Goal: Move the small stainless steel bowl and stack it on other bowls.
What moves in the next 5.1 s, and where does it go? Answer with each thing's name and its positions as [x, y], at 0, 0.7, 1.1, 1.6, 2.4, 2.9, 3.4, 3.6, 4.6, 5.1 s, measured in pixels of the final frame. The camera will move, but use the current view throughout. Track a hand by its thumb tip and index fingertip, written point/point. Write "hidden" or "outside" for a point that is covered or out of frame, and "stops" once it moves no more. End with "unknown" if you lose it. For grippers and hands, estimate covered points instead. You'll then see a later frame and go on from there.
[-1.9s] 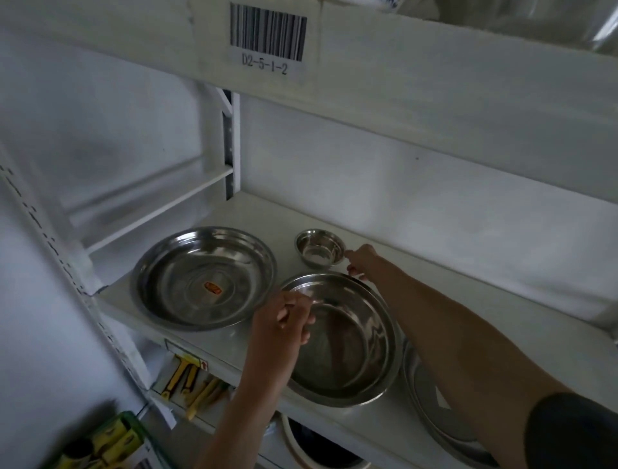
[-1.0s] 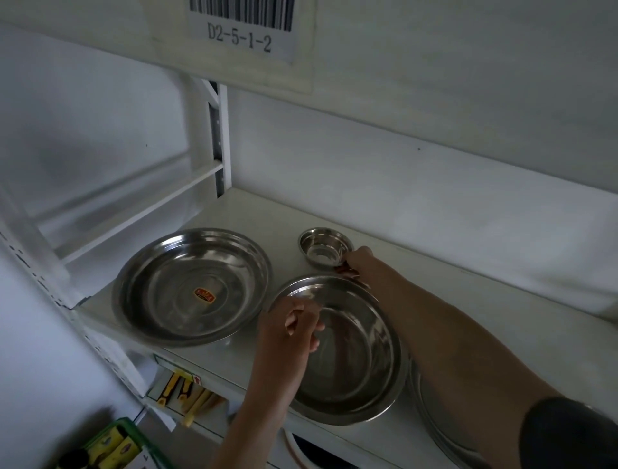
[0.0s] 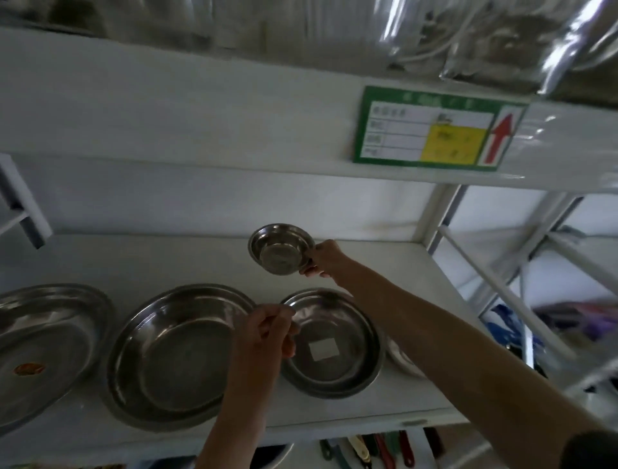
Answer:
smallest steel bowl: [281, 249] [440, 276] [498, 318] [503, 346] [511, 353] [510, 356] [510, 356] [510, 356] [510, 356] hidden
large deep steel bowl: [183, 356] [183, 356] [183, 356] [183, 356] [183, 356] [183, 356] [183, 356] [183, 356] [183, 356] [198, 349]
left hand: [287, 312]/[298, 320] [422, 304]/[431, 313] [461, 316]/[471, 326] [468, 321]/[479, 330] [476, 324]/[484, 333] [491, 323]/[497, 333] [438, 297]/[450, 311] [404, 289]/[416, 302] [190, 340]/[204, 339] [95, 403]/[99, 401]
right hand: [308, 255]/[304, 266] [462, 293]/[455, 300] [515, 340]/[506, 342] [520, 372]/[509, 372] [521, 379]/[519, 387] [545, 365]/[541, 389] [474, 301]/[471, 325] [436, 287]/[433, 309] [247, 284]/[257, 303] [224, 286]/[233, 297]

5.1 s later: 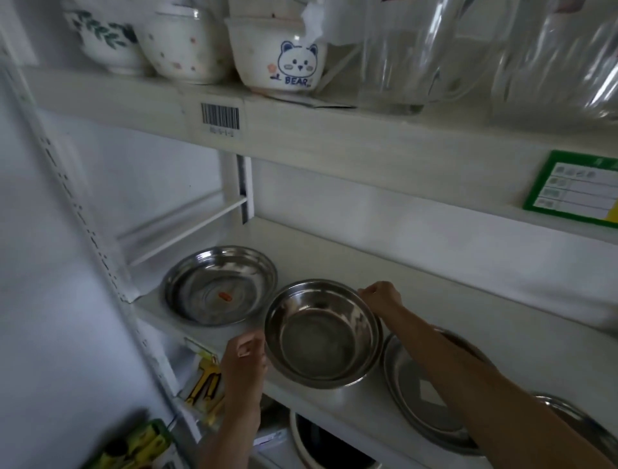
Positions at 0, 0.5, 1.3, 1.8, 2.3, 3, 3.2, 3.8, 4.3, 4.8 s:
large deep steel bowl: [323, 333] [320, 332] [322, 319] [283, 274] [220, 262] [210, 274] [208, 276] [212, 279] [214, 280] [217, 282]
wide shallow steel bowl with orange sticker: [219, 285] [219, 285] [219, 285] [219, 285] [219, 285] [219, 285] hidden hidden hidden [208, 277]
left hand: [260, 332]/[261, 332] [271, 342]/[271, 344] [273, 329]/[273, 329] [232, 283]/[234, 281] [170, 268]/[175, 272] [161, 276]/[172, 280] [162, 279]/[169, 281] [161, 277]/[172, 290] [161, 278]/[172, 291] [172, 282]/[175, 296]
right hand: [357, 290]/[361, 303] [370, 301]/[376, 311] [379, 303]/[377, 316] [345, 263]/[342, 271] [285, 255]/[285, 258] [270, 268]/[271, 272] [269, 271]/[271, 276] [271, 276]/[274, 278] [272, 277]/[275, 278] [267, 275]/[264, 286]

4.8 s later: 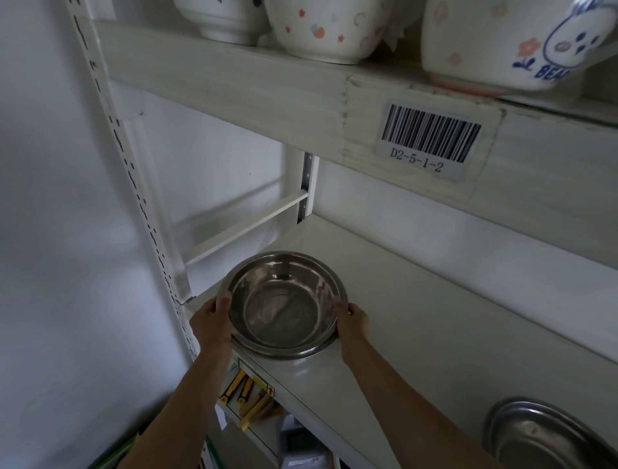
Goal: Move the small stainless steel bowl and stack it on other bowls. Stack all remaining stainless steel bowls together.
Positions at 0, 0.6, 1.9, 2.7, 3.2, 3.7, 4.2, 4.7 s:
large deep steel bowl: [284, 305] [312, 321] [395, 379] [416, 410] stops
wide shallow steel bowl with orange sticker: [282, 308] [311, 325] [391, 382] [398, 391] stops
medium steel bowl with white label: [547, 439] [547, 439] [547, 439] [547, 439] [547, 439] outside outside [573, 431]
left hand: [231, 294]/[234, 311] [257, 302]/[261, 316] [325, 333]/[330, 349] [454, 379]/[444, 368] outside [506, 467]/outside [508, 463]/outside [519, 420]/[533, 457]
right hand: [335, 297]/[331, 310] [368, 325]/[358, 336] [456, 397]/[440, 405] [481, 464]/outside outside outside outside outside

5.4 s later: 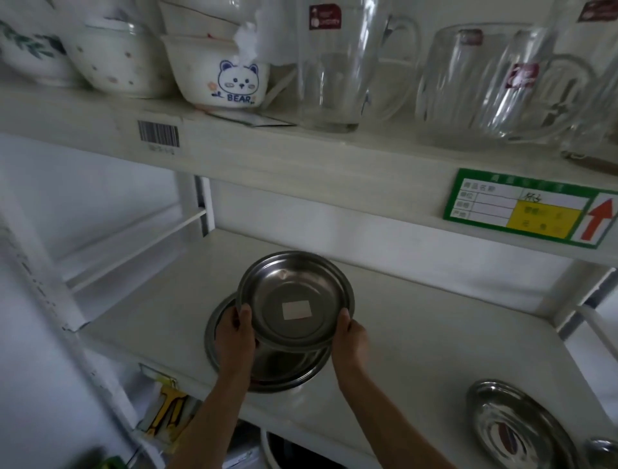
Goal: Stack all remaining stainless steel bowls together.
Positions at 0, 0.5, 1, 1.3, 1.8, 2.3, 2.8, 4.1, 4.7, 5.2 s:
large deep steel bowl: [270, 356] [270, 356] [270, 356] [270, 356] [270, 356] [266, 333] [291, 342] [344, 365] stops
wide shallow steel bowl with orange sticker: [266, 348] hidden hidden hidden hidden [268, 338] [292, 346] [345, 367] stops
medium steel bowl with white label: [295, 301] [274, 320] [272, 325] [273, 331] [270, 334] [271, 334] [293, 342] [347, 369] stops
left hand: [245, 303]/[256, 311] [227, 322]/[223, 328] [230, 333]/[217, 338] [228, 338]/[216, 337] [222, 335]/[200, 326] [225, 320]/[224, 327] [245, 328]/[246, 335] [306, 316]/[293, 305] [473, 387]/[460, 370] [485, 433]/[456, 415]
right hand: [346, 310]/[332, 333] [320, 323]/[324, 331] [315, 331]/[324, 334] [318, 336]/[327, 335] [316, 332]/[331, 326] [322, 317]/[322, 333] [347, 333]/[345, 352] [419, 353]/[422, 356] [549, 394]/[540, 396] outside

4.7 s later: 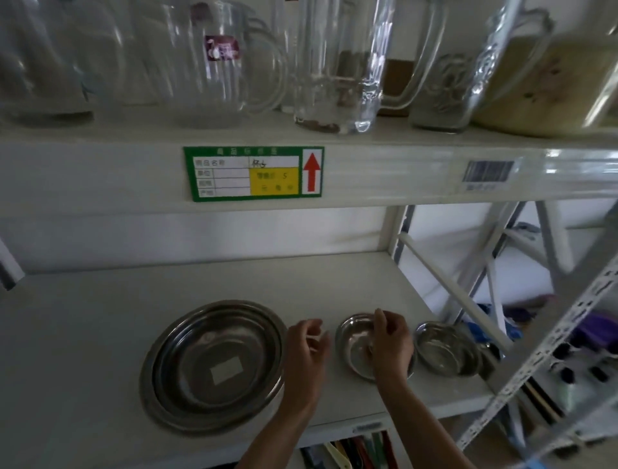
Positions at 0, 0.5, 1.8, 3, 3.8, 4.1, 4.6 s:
smallest steel bowl: [447, 349] [447, 349] [444, 342] [318, 281] [235, 326] [229, 342] [224, 353]
small steel dish with red sticker: [372, 347] [372, 347] [370, 339] [224, 316] [222, 360] stops
left hand: [329, 332]/[319, 321] [353, 361]/[333, 358] [343, 349]/[342, 353] [193, 328]/[202, 336] [189, 361]/[192, 376] [189, 361]/[184, 377] [180, 361]/[174, 367]
right hand: [381, 311]/[377, 314] [471, 366]/[476, 374] [471, 363]/[461, 369] [340, 293]/[333, 299] [259, 319]/[258, 321] [255, 334]/[254, 343] [252, 343]/[253, 355]

